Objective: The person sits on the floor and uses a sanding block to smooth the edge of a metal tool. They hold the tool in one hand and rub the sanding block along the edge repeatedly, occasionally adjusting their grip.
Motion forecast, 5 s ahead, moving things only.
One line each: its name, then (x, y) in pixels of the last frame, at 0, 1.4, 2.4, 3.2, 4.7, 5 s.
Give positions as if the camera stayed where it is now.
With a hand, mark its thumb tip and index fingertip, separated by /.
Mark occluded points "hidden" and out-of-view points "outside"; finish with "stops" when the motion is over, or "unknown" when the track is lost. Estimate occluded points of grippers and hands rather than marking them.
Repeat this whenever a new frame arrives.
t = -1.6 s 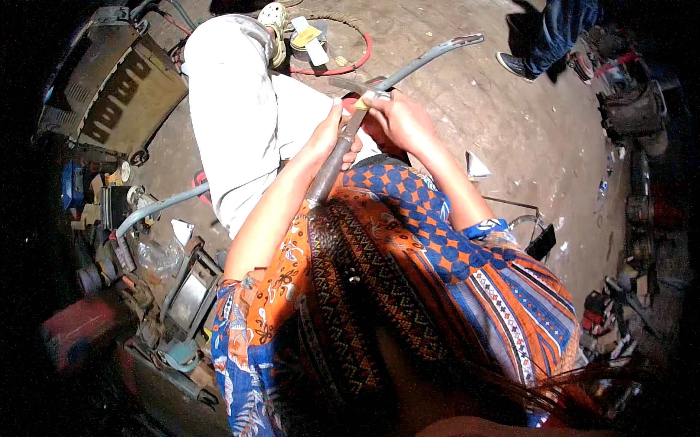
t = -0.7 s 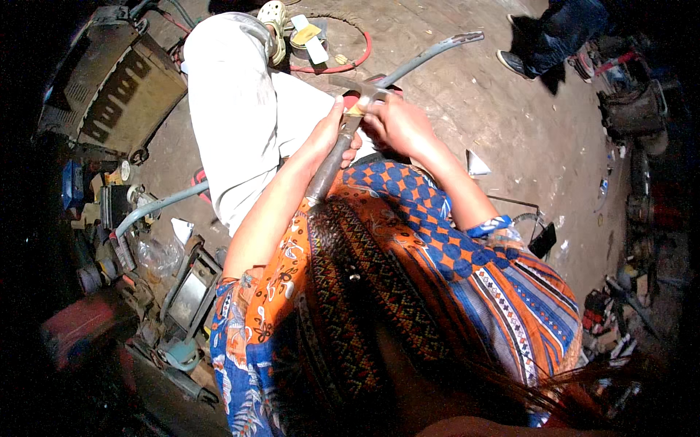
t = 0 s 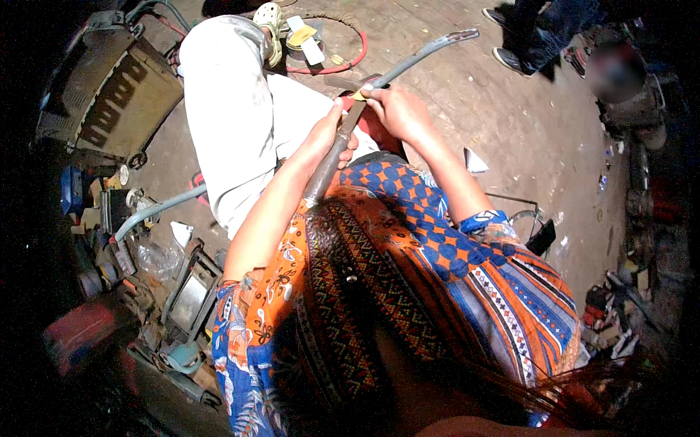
metal pick hammer: (342, 138) (378, 98) (387, 105) stops
sanding block with yellow-backed sandpaper: (364, 94) (442, 71) (405, 95) (399, 95) (429, 100) (430, 99)
left hand: (340, 101)/(356, 132) (397, 114)/(386, 107) (392, 118)/(384, 103) (392, 121)/(387, 116) stops
right hand: (371, 105)/(367, 98) (457, 65)/(431, 49) (398, 100)/(414, 97) (390, 96)/(407, 103) (421, 104)/(437, 112) (428, 108)/(429, 105)

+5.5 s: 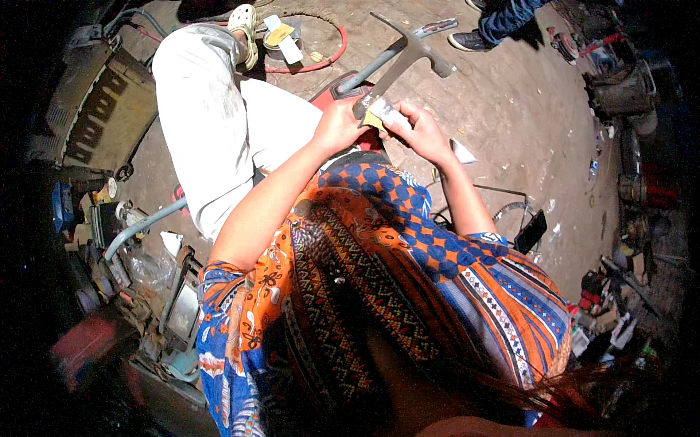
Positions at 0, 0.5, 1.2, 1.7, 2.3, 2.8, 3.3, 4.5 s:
sanding block with yellow-backed sandpaper: (384, 115) (377, 110) (373, 112) (394, 102) (369, 107) (372, 108) (368, 104) (366, 106)
left hand: (377, 121)/(376, 109) (376, 117)/(370, 107) (374, 118)/(368, 110) (372, 116)/(365, 111) (369, 116)/(367, 109) (370, 117)/(369, 102) (367, 119)/(368, 110) (365, 114)/(363, 106)
right hand: (386, 120)/(384, 120) (375, 110)/(381, 114) (350, 132)/(381, 103) (387, 111)/(396, 97) (371, 119)/(367, 102) (374, 120)/(370, 104) (372, 119)/(367, 101) (367, 119)/(362, 103)

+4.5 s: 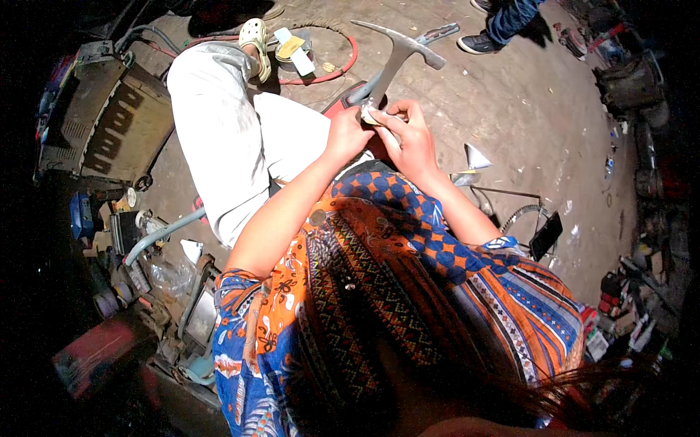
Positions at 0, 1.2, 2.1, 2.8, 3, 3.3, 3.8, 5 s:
sanding block with yellow-backed sandpaper: (376, 116) (386, 87) (379, 92) (380, 86) (379, 106) (381, 95) (386, 98) (385, 83)
right hand: (377, 128)/(372, 113) (386, 104)/(382, 88) (377, 106)/(374, 89) (380, 102)/(378, 85) (382, 116)/(379, 99) (381, 110)/(379, 92) (389, 108)/(387, 90) (389, 99)/(393, 71)

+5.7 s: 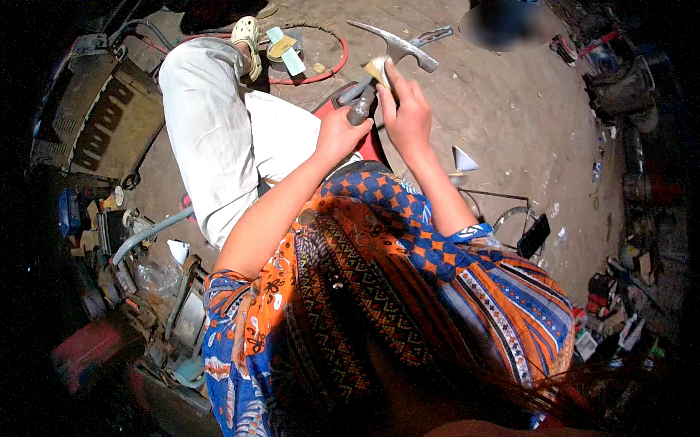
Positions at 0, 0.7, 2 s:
sanding block with yellow-backed sandpaper: (380, 70) (381, 60) (417, 81)
right hand: (378, 90)/(387, 64) (381, 83)/(386, 57) (414, 96)/(415, 73)

